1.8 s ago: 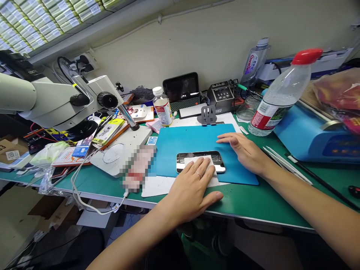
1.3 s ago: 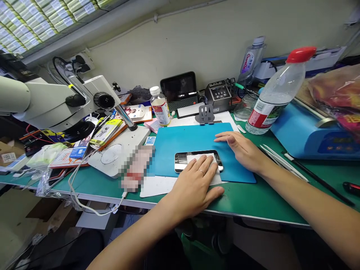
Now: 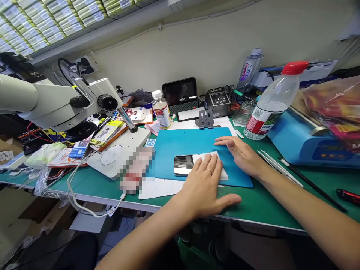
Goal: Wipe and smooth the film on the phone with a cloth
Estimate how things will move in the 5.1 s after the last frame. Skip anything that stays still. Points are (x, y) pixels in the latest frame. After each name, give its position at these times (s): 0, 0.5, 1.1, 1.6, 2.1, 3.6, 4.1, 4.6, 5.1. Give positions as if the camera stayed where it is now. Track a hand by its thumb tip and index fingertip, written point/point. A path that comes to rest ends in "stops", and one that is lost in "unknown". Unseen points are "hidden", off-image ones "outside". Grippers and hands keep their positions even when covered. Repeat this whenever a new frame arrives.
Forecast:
white wiping cloth: (209, 162) (191, 161) (185, 160) (208, 162) (206, 161) (207, 161) (193, 164) (187, 163) (210, 160)
left hand: (243, 199)/(221, 160) (221, 192)/(203, 159) (206, 185)/(193, 157) (233, 191)/(218, 159) (236, 192)/(218, 157) (239, 193)/(221, 158) (218, 193)/(205, 161) (204, 187)/(197, 160) (232, 177)/(220, 155)
right hand: (228, 140)/(213, 146) (226, 141)/(211, 147) (220, 146)/(211, 149) (217, 150)/(212, 148) (219, 153)/(208, 148) (216, 151)/(212, 152) (212, 152)/(209, 154) (216, 149)/(210, 154) (219, 147)/(211, 152)

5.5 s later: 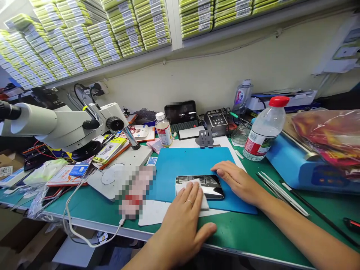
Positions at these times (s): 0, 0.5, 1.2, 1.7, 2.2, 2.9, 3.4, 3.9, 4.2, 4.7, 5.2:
white wiping cloth: (192, 190) (183, 185) (183, 188) (179, 195) (180, 182) (176, 190) (196, 179) (179, 166) stops
black-screen smartphone with silver edges: (200, 187) (200, 187) (200, 187) (200, 187) (200, 188) (197, 187) (202, 190) (197, 188) (197, 187) (199, 176) (206, 186)
left hand: (216, 226)/(203, 189) (202, 208)/(189, 181) (206, 214)/(187, 181) (189, 212)/(194, 198) (173, 176)/(179, 174) (170, 187)/(177, 189) (192, 188)/(197, 191) (178, 189)/(175, 170) (187, 204)/(180, 173) (212, 204)/(198, 157) (223, 219)/(206, 161)
right hand: (217, 171)/(210, 175) (219, 171)/(213, 175) (217, 170)/(213, 174) (212, 174)/(210, 173) (179, 201)/(174, 186) (202, 201)/(190, 184) (207, 202)/(197, 183) (200, 201)/(191, 179) (203, 196)/(191, 178) (206, 189)/(200, 161) (214, 222)/(206, 168)

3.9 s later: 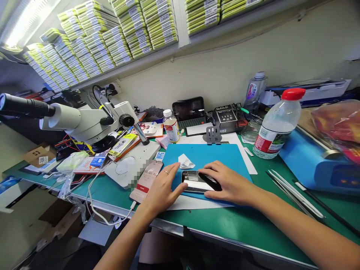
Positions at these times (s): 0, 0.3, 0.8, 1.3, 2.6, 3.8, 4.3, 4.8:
black-screen smartphone with silver edges: (203, 182) (203, 181) (204, 170) (209, 178) (213, 186) (211, 189) (210, 185) (206, 174)
clear screen protector with black border: hidden hidden hidden hidden (216, 185) (217, 188) (217, 184) (239, 156)
left hand: (184, 182)/(181, 164) (192, 196)/(186, 167) (215, 195)/(202, 151) (224, 210)/(209, 154) (225, 216)/(214, 161) (225, 217)/(213, 164) (224, 209)/(212, 161) (209, 192)/(196, 156)
right hand: (205, 195)/(196, 174) (207, 189)/(197, 172) (210, 183)/(204, 155) (215, 210)/(209, 161) (210, 207)/(216, 169) (213, 208)/(217, 172) (214, 200)/(216, 166) (231, 162)/(240, 137)

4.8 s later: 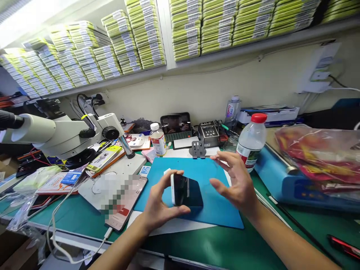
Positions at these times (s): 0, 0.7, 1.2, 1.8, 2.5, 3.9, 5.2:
white wiping cloth: (168, 173) (168, 173) (165, 176) (173, 185) (180, 186) (187, 198) (182, 193)
black-screen smartphone with silver edges: (187, 191) (195, 201) stops
clear screen protector with black border: (217, 173) (197, 169) (201, 173) stops
left hand: (189, 212)/(178, 172) (184, 219)/(179, 186) (166, 171)/(163, 165) (163, 177)/(169, 179) (171, 180)/(175, 183) (184, 228)/(187, 205) (213, 227)/(194, 189)
right hand: (210, 178)/(216, 155) (209, 166)/(210, 154) (206, 167)/(208, 152) (206, 168)/(205, 156) (207, 165)/(204, 157) (214, 163)/(203, 160) (213, 162)/(202, 159)

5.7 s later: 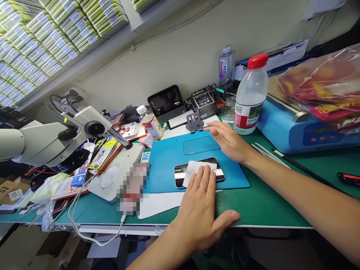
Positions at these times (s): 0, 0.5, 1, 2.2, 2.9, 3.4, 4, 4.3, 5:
white wiping cloth: (199, 171) (210, 172) (180, 178) (188, 176) (191, 175) (174, 172) (183, 171) (192, 171) (193, 170)
left hand: (240, 215)/(214, 172) (271, 223)/(232, 169) (223, 227)/(195, 177) (223, 201)/(202, 173) (207, 197)/(209, 176) (190, 188)/(185, 168) (196, 198)/(197, 176) (204, 198)/(206, 177) (205, 196)/(209, 176)
right hand: (212, 130)/(201, 132) (212, 128)/(202, 131) (210, 129)/(200, 132) (211, 131)/(200, 131) (201, 166)/(203, 166) (211, 182)/(199, 163) (197, 162)/(193, 157) (198, 154)/(195, 161) (200, 153)/(191, 158)

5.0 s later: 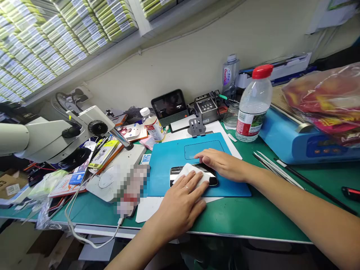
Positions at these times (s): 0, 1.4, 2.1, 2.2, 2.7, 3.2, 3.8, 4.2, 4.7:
white wiping cloth: (192, 175) (194, 169) (207, 178) (206, 178) (182, 168) (176, 165) (169, 177) (197, 172) (179, 177)
left hand: (203, 202)/(209, 183) (228, 185)/(206, 163) (245, 224)/(225, 181) (240, 221)/(222, 180) (202, 188)/(194, 166) (208, 181)/(189, 159) (195, 201)/(179, 175) (243, 196)/(208, 166) (205, 200)/(189, 174)
right hand: (200, 159)/(191, 163) (210, 153)/(191, 156) (210, 155)/(190, 157) (210, 155)/(190, 157) (212, 153)/(192, 155) (205, 155)/(191, 156) (205, 152)/(191, 156) (209, 148)/(196, 155) (204, 149)/(198, 160)

